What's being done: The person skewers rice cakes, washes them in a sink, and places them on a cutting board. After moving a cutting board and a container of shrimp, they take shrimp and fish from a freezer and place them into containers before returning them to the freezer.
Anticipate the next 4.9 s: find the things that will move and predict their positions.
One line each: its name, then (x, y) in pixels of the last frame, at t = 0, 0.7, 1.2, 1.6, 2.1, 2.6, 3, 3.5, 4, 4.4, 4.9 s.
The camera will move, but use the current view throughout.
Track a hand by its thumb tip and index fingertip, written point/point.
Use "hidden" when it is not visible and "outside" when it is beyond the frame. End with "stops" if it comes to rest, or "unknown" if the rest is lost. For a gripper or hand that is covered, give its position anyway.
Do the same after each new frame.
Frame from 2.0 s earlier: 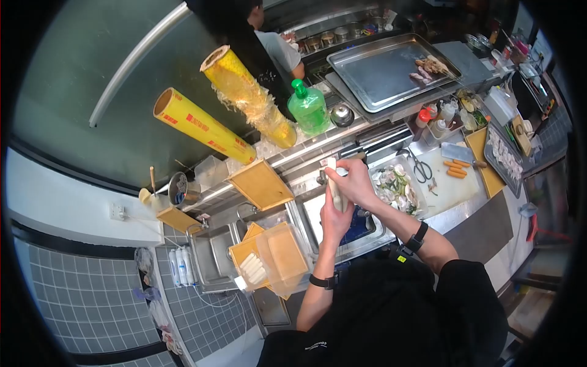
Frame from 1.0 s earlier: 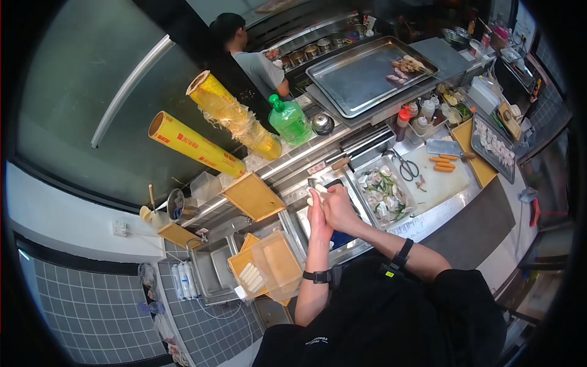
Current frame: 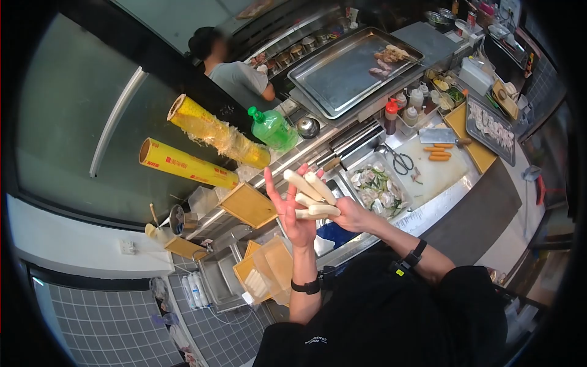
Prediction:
bunch of white rice cake skewers: (312, 195) (321, 179) (321, 209) (317, 210) (315, 210) (318, 208) (318, 206) (322, 202) (323, 196) (323, 200) (328, 200)
left hand: (289, 206)/(278, 169) (302, 185)/(302, 177) (316, 199)/(310, 192) (295, 199)/(307, 190) (301, 203)/(303, 187) (300, 193)/(306, 187) (301, 191)/(306, 186) (309, 190)/(318, 186) (311, 191)/(320, 181) (301, 187)/(308, 178) (312, 185)/(320, 181)
right hand: (325, 215)/(321, 211) (324, 203)/(326, 207) (331, 228)/(336, 227) (331, 227)/(327, 221) (336, 220)/(338, 229) (340, 222)/(342, 228) (340, 220)/(341, 224) (341, 216)/(345, 219) (340, 208)/(343, 211) (340, 219)/(341, 219) (342, 221)/(345, 220)

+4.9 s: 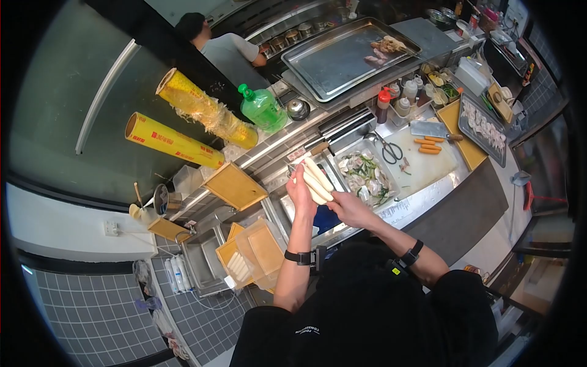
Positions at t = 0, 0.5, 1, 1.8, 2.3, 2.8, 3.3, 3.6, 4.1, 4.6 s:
bunch of white rice cake skewers: (316, 182) (314, 183) (318, 190) (364, 192) (343, 204) (399, 173) (450, 161) (475, 190) (491, 233) (490, 245)
left hand: (299, 166)/(307, 162) (296, 167)/(300, 161) (302, 172)/(306, 169) (369, 181)/(361, 169) (343, 189)/(326, 186) (404, 161)/(388, 154) (455, 146)/(456, 150) (485, 182)/(483, 186) (501, 231)/(497, 233) (500, 244)/(496, 246)
right hand: (328, 204)/(331, 204) (327, 207)/(329, 206) (333, 214)/(333, 213) (371, 215)/(370, 213) (460, 170)/(458, 172) (467, 191)/(466, 193) (489, 231)/(488, 231) (455, 302)/(455, 300) outside outside

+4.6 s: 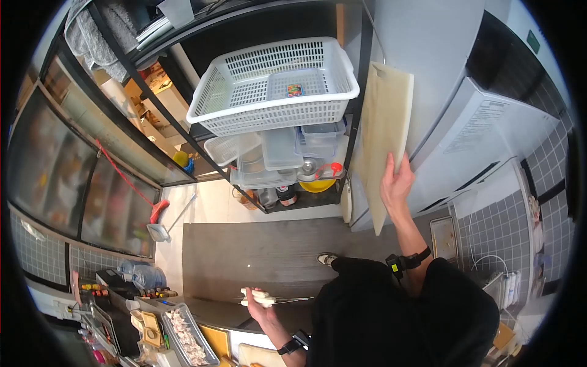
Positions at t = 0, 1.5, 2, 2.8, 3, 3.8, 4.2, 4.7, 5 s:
bunch of white rice cake skewers: (259, 298) outside outside outside outside outside outside outside outside
large white cutting board with handle slot: (385, 138) (183, 251) (125, 352) outside outside outside outside outside outside
left hand: (245, 289)/(250, 290) outside outside outside outside outside outside outside outside
right hand: (394, 156)/(395, 148) (196, 181)/(194, 161) (97, 320)/(97, 321) outside outside outside outside outside (166, 356)/(171, 357)

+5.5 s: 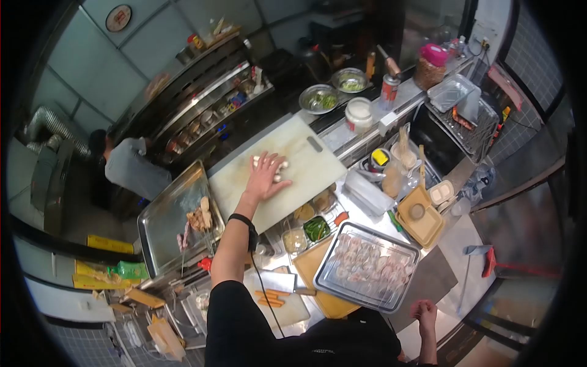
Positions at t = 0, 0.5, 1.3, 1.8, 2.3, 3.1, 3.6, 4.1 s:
cleaver with wooden handle: (280, 283) (280, 283) (279, 278) (278, 298) (270, 166) (289, 148) stops
left hand: (288, 176)/(282, 155) (286, 257)/(284, 237) (304, 281)/(309, 287) (273, 328)/(272, 328) (247, 202)/(242, 194) (257, 152)/(264, 145) (291, 293)/(293, 285) (273, 337)/(274, 331)
right hand: (423, 301)/(418, 303) (393, 287)/(389, 290) (365, 310)/(361, 311) (366, 314)/(362, 315) (385, 306)/(381, 307) (406, 318)/(401, 320) (391, 302)/(388, 303) (364, 309)/(363, 309)

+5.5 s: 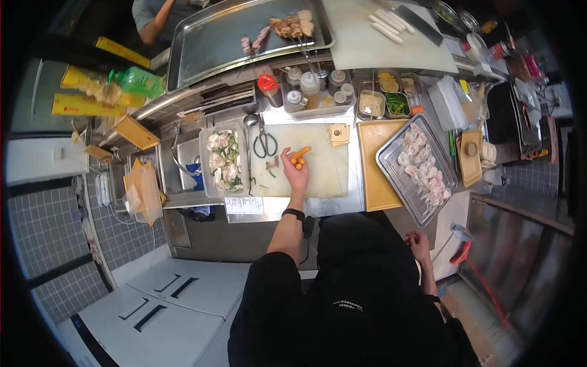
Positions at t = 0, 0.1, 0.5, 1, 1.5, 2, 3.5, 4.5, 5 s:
white paper order slip: (244, 206) (244, 206) (244, 206) (244, 206) (244, 206) (245, 207) (274, 139) stops
left hand: (303, 159)/(292, 148) (303, 160)/(293, 151) (300, 155)/(294, 155) (307, 157)/(293, 146) (294, 179)/(289, 171) (245, 208)/(243, 196) (278, 162)/(266, 161) (253, 261)/(252, 254) (240, 279)/(239, 273)
right hand: (411, 235)/(408, 235) (412, 235)/(409, 235) (411, 232)/(408, 232) (409, 232)/(406, 233) (406, 229)/(403, 230) (401, 228)/(398, 230) (405, 240)/(403, 241) (341, 215)/(351, 202) (342, 213)/(345, 204)

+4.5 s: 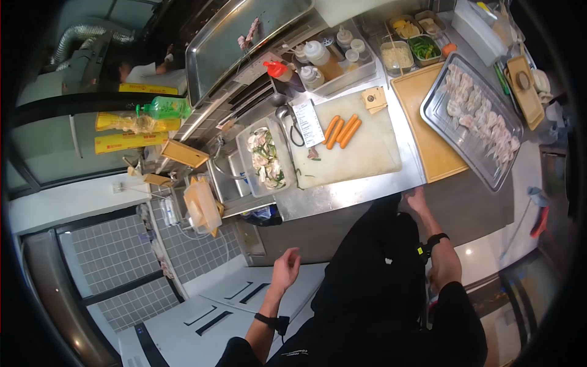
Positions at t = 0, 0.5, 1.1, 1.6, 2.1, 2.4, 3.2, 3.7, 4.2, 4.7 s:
steel freezer door: hidden hidden (333, 235) (321, 237) hidden hidden (317, 232) (322, 237) (350, 224) (350, 224)
frosted lidded plastic container of shrimp: hidden hidden hidden hidden hidden hidden (390, 191) (401, 262) (330, 219) (309, 217)
left hand: (300, 257)/(299, 250) (290, 278)/(290, 272) (350, 243)/(348, 238) (339, 246)/(337, 245) (332, 254)/(331, 252) (331, 255)/(330, 253) (338, 250)/(336, 249) (338, 248)/(339, 244) (296, 231)/(296, 224) (281, 231)/(283, 224)
right hand: (404, 194)/(412, 177) (404, 191)/(405, 180) (415, 255)/(414, 251) (392, 192)/(389, 191) (382, 161)/(381, 161) (381, 162)/(381, 163) (394, 212)/(398, 215) (413, 295)/(421, 283) (366, 228)/(364, 219) (344, 231)/(349, 239)

